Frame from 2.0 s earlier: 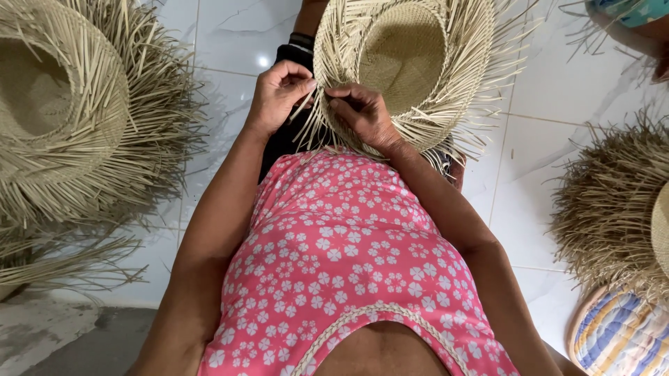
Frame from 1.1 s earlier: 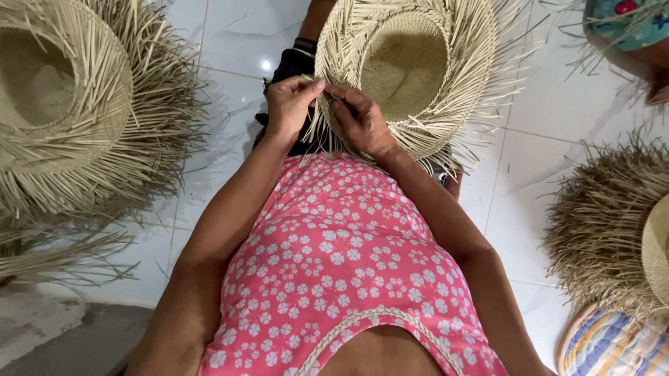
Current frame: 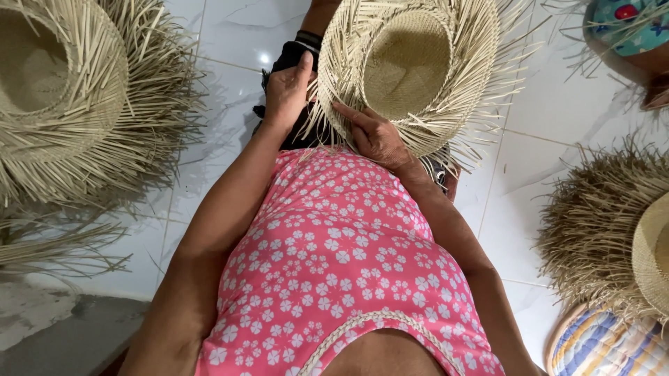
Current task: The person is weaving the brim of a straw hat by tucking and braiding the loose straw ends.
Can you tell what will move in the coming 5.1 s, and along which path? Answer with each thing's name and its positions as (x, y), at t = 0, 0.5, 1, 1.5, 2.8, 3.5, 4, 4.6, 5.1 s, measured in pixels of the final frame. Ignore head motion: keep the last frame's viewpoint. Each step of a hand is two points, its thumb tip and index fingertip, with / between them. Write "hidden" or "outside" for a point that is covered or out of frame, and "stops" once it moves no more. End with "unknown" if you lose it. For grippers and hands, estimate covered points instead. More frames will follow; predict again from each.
woven straw hat with fringed brim: (408, 67) (416, 72) (417, 73) (417, 72) (420, 76) (420, 73) stops
left hand: (309, 57)/(313, 90) (325, 78)/(327, 88) (331, 85)/(330, 88) (329, 83)/(330, 88) (322, 89)/(329, 81) (325, 88)/(329, 85) (324, 89)/(326, 79) (323, 88)/(330, 88) (321, 84)/(330, 90)
right hand: (354, 127)/(336, 107) (344, 118)/(337, 99) (353, 116)/(342, 97) (349, 114)/(341, 96) (349, 109)/(340, 92) (349, 109)/(340, 91) (346, 109)/(338, 91) stops

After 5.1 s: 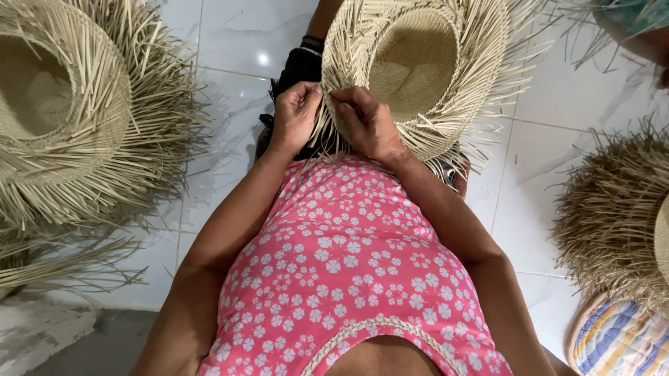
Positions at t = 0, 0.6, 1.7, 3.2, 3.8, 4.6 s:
left hand: (317, 88)/(326, 94) (320, 94)/(328, 99) (323, 95)/(322, 93) (328, 93)/(322, 107) (334, 87)/(331, 91) (325, 96)/(320, 85)
right hand: (340, 109)/(332, 97) (339, 109)/(334, 100) (339, 109)/(335, 102) (341, 110)/(336, 97) (349, 120)/(333, 97) (367, 125)/(351, 101)

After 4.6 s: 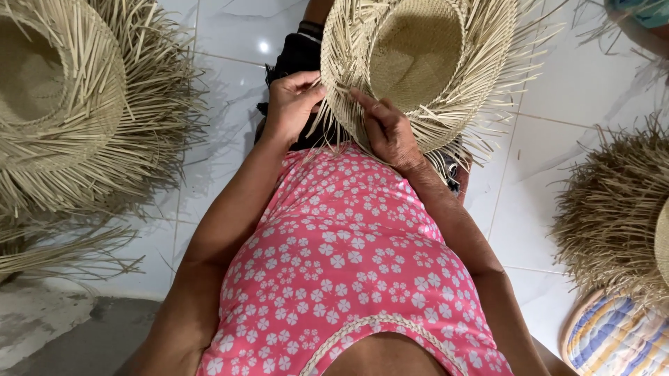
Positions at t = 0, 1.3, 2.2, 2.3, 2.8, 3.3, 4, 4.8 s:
right hand: (369, 118)/(352, 92) (353, 113)/(337, 95) (349, 109)/(339, 94) (348, 109)/(339, 94) (346, 105)/(338, 92) (342, 100)/(339, 94) stops

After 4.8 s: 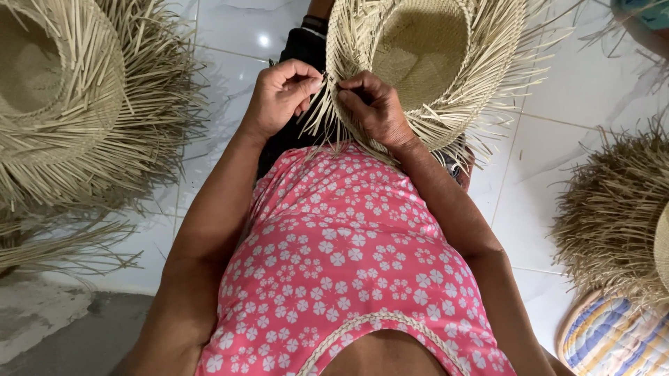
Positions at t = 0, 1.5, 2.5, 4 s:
right hand: (342, 97)/(342, 93) (340, 99)/(338, 92) (357, 111)/(337, 88) (353, 111)/(340, 94)

